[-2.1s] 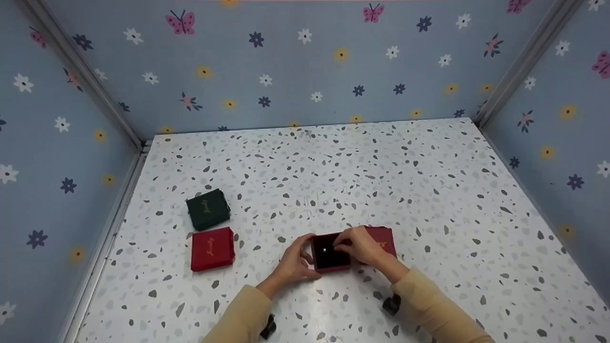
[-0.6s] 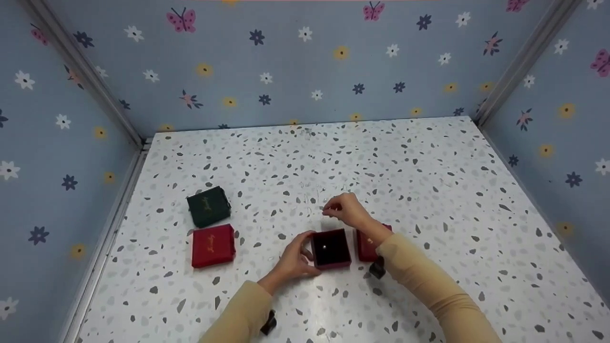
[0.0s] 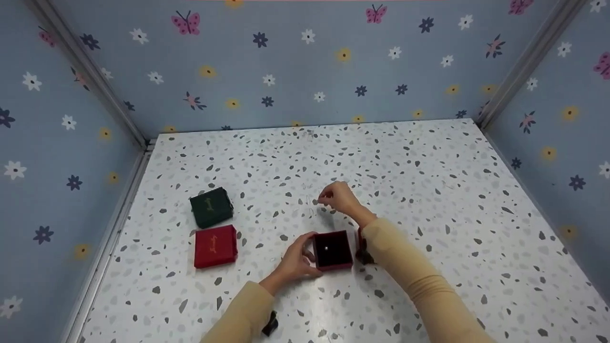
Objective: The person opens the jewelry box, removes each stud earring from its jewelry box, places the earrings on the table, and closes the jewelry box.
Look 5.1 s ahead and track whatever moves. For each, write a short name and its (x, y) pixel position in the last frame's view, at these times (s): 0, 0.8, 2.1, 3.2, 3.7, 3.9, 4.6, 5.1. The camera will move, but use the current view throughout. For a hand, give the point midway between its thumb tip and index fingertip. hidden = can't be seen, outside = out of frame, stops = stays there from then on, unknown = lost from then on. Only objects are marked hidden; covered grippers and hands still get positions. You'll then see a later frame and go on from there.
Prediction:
right hand: (312, 196) (308, 190) (305, 188) (313, 204) (320, 223) (321, 229) (319, 242) (318, 243)

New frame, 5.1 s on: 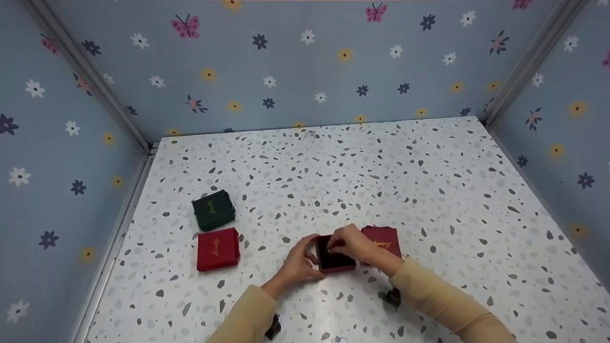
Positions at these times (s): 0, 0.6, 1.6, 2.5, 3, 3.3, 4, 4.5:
small stud earring: (330, 251) (329, 250) (329, 242) (320, 224) (319, 216) (317, 213) stops
right hand: (321, 245) (321, 245) (322, 238) (313, 219) (312, 210) (312, 206) stops

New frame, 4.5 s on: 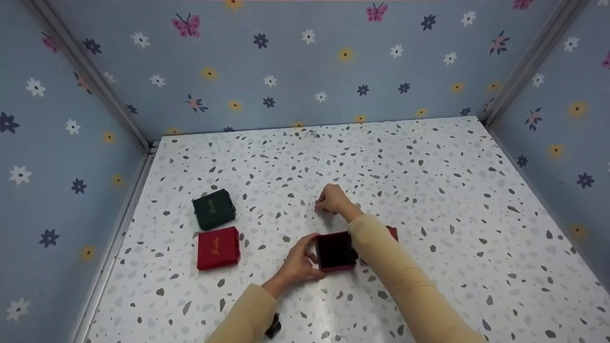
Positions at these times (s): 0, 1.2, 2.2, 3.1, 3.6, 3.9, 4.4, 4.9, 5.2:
red jewelry box lid: (379, 245) (379, 245) (379, 245) (381, 246) (381, 246) (381, 246) (378, 248) (373, 249) (364, 250)
right hand: (311, 203) (320, 200) (342, 221) (356, 239) (359, 243) (359, 243) (357, 245) (353, 247) (346, 248)

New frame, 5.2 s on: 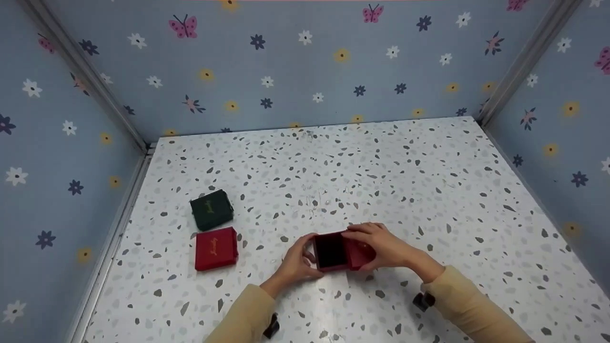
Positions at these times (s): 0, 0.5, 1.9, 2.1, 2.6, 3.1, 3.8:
red jewelry box lid: (361, 250) (349, 250) (332, 251) stops
right hand: (344, 248) (332, 247) (312, 249) stops

